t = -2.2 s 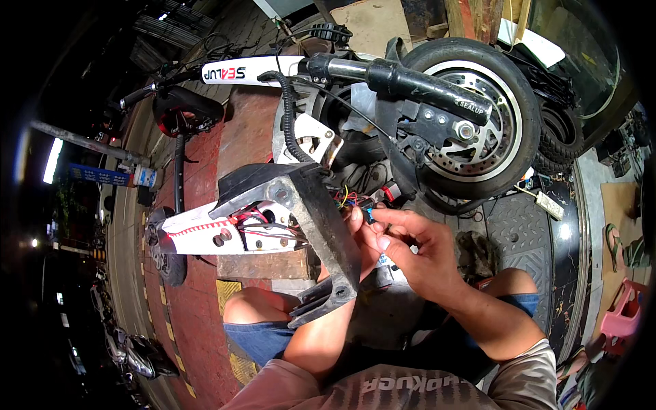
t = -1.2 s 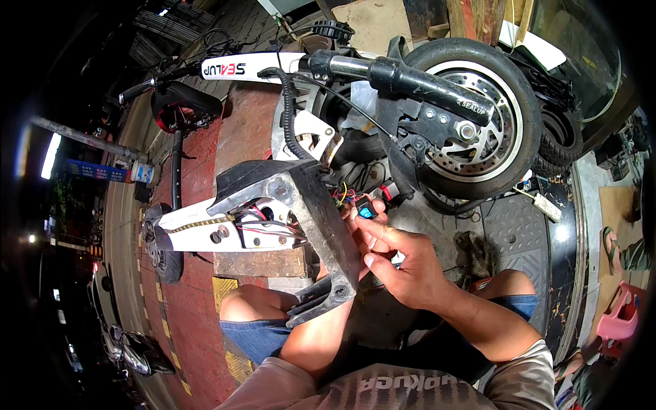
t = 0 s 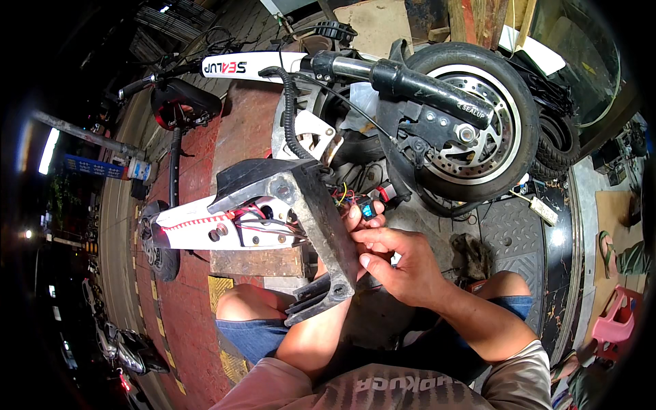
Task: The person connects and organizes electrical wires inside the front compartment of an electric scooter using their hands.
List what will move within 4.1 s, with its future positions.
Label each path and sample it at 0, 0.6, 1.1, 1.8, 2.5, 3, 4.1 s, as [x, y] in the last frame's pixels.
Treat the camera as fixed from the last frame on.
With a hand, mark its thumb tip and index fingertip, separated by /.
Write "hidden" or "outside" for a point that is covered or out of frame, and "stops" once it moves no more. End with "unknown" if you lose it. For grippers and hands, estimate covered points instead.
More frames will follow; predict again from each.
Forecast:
black plastic scooter front cover: [315, 219] [316, 218] [316, 217] [319, 216] [319, 217] [321, 215] [341, 194]
left hand: [349, 210]/[358, 208] [361, 212]/[358, 213] [362, 215]/[353, 211] [359, 211]/[353, 208] [369, 215]/[360, 210] [366, 210]/[368, 197] [370, 200]/[379, 183]
right hand: [371, 257]/[359, 238] [381, 213]/[376, 208] [385, 227]/[400, 230] [379, 234]/[389, 234] [379, 226]/[378, 199] [381, 223]/[382, 195] unknown

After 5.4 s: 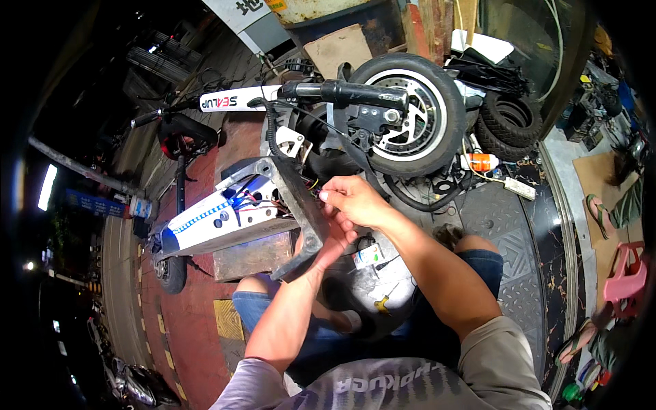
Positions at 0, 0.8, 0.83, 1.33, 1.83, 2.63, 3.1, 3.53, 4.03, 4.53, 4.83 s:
black plastic scooter front cover: [292, 200] [270, 200] [271, 200] [279, 211] [283, 208] [289, 211] [289, 212] stops
bundle of colored wires with black connectors: [319, 193] [314, 192] [314, 193] [329, 192] [334, 187] [337, 199] [336, 192] stops
left hand: [323, 203]/[334, 205] [325, 212]/[340, 234] [327, 212]/[340, 235] [319, 217]/[321, 227] [318, 215]/[319, 199] [328, 209]/[330, 202] [321, 208]/[325, 202] [323, 209]/[323, 207] [303, 213]/[315, 207] [294, 215]/[314, 207] [290, 218]/[313, 207]
right hand: [324, 195]/[323, 194] [331, 206]/[332, 199] [331, 210]/[332, 202] [328, 201]/[330, 190] [348, 190]/[339, 175] [348, 212]/[338, 192] [351, 199]/[343, 190] [358, 190]/[344, 178] [359, 188]/[341, 176] [355, 189]/[343, 177] [357, 183]/[345, 172]

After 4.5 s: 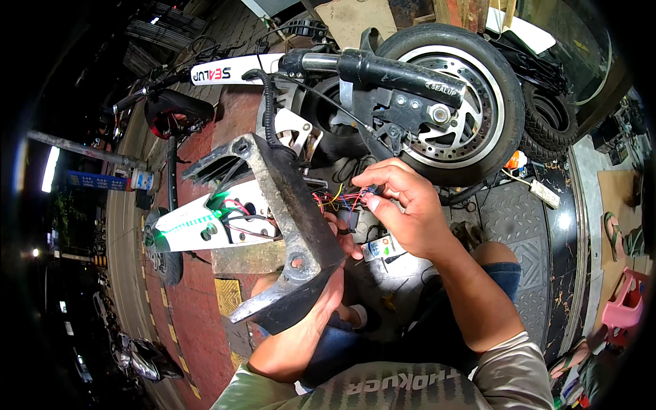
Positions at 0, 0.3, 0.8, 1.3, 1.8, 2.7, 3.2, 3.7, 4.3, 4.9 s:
bundle of colored wires with black connectors: [348, 196] [349, 196] [352, 196] [351, 200] [350, 199] [348, 199] [339, 211] [335, 219] [336, 218] [337, 212]
left hand: [296, 229]/[321, 215] [291, 232]/[319, 215] [291, 234]/[320, 215] [293, 237]/[322, 217] [304, 229]/[322, 215] [296, 231]/[319, 214] [294, 233]/[317, 211] [281, 233]/[306, 207] [305, 226]/[327, 212] [298, 228]/[323, 213]
right hand: [374, 199]/[360, 183] [377, 191]/[362, 175] [384, 203]/[363, 177] [390, 210]/[366, 180] [381, 191]/[369, 176] [376, 202]/[374, 179] [366, 226]/[360, 210] [355, 215]/[352, 221] [345, 200]/[340, 198] [354, 190]/[348, 184]

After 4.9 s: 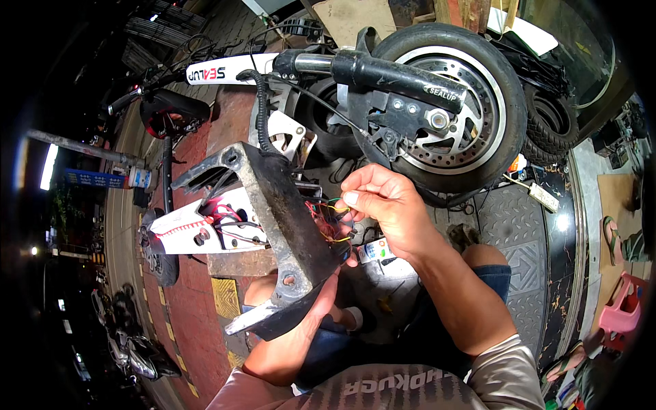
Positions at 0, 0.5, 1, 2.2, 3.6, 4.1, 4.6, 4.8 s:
bundle of colored wires with black connectors: [332, 218] [332, 216] [335, 214] [337, 213] [336, 221] [349, 209] stops
left hand: [292, 234]/[317, 218] [295, 231]/[321, 214] [290, 231]/[313, 215] [301, 235]/[318, 219] [298, 237]/[314, 219] [302, 233]/[324, 225] [305, 238]/[328, 225] [308, 240]/[327, 222]
right hand: [349, 196]/[344, 189] [354, 197]/[346, 191] [355, 204]/[351, 188] [356, 204]/[351, 190] [368, 209]/[381, 206] [375, 210]/[365, 208] [379, 210]/[361, 206] [372, 220]/[360, 214]

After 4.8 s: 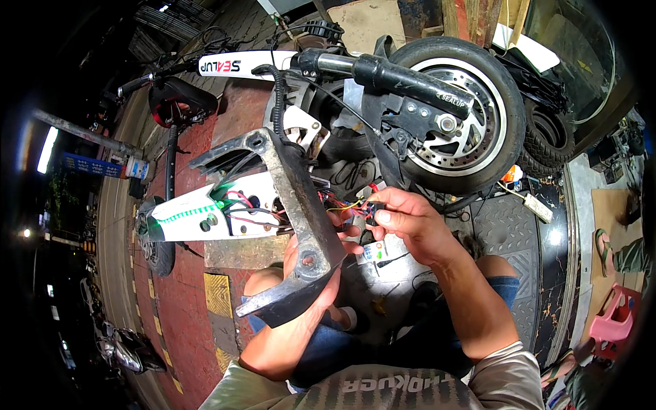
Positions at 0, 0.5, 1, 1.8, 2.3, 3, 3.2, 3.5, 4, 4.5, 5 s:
black plastic scooter front cover: [301, 219] [299, 219] [300, 219] [303, 219] [322, 202] [325, 191] [321, 185] [327, 169] [256, 192] [235, 200] [234, 191]
bundle of colored wires with black connectors: [355, 207] [350, 209] [352, 210] [345, 212] [310, 205] [349, 187] [351, 181] [349, 180] [319, 212] stops
left hand: [315, 231]/[333, 216] [305, 231]/[327, 214] [303, 229]/[325, 214] [306, 228]/[323, 211] [326, 222]/[336, 203] [364, 199]/[374, 198] [362, 198]/[367, 189] [366, 207]/[367, 192] [293, 281]/[263, 272] [241, 282]/[221, 159] [222, 276]/[197, 185]
right hand: [378, 215]/[366, 209] [371, 219]/[362, 208] [373, 225]/[371, 211] [356, 256]/[362, 216] [342, 276]/[349, 219] [344, 242]/[347, 219] [346, 233]/[342, 205] [361, 174]/[348, 183] [270, 186]/[312, 162] [304, 219]/[302, 169] [337, 206]/[330, 167]

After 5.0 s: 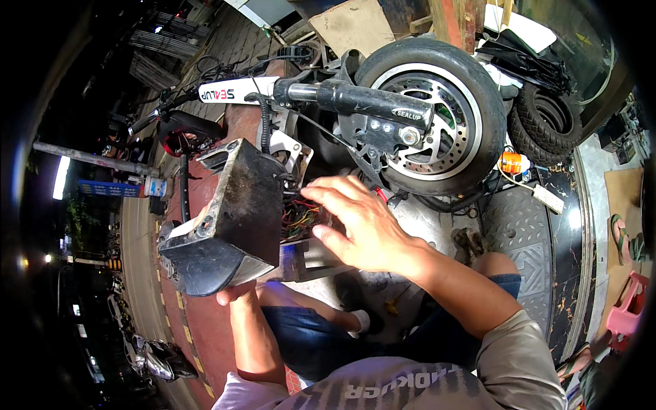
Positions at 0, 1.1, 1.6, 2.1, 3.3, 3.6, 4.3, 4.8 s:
black plastic scooter front cover: [234, 220] [214, 208] [215, 202] stops
bundle of colored wires with black connectors: [300, 215] [307, 211] [303, 208] [313, 207] [315, 205] [315, 205] [312, 207] [309, 209]
left hand: [228, 295]/[202, 216] [189, 285]/[176, 220] [188, 272]/[176, 217] stops
right hand: [323, 228]/[313, 192] [347, 209]/[336, 194] [335, 214]/[336, 204] [343, 200]/[344, 190] [342, 195]/[341, 184] [343, 196]/[341, 184] [341, 202]/[341, 193] [345, 219]/[342, 212]

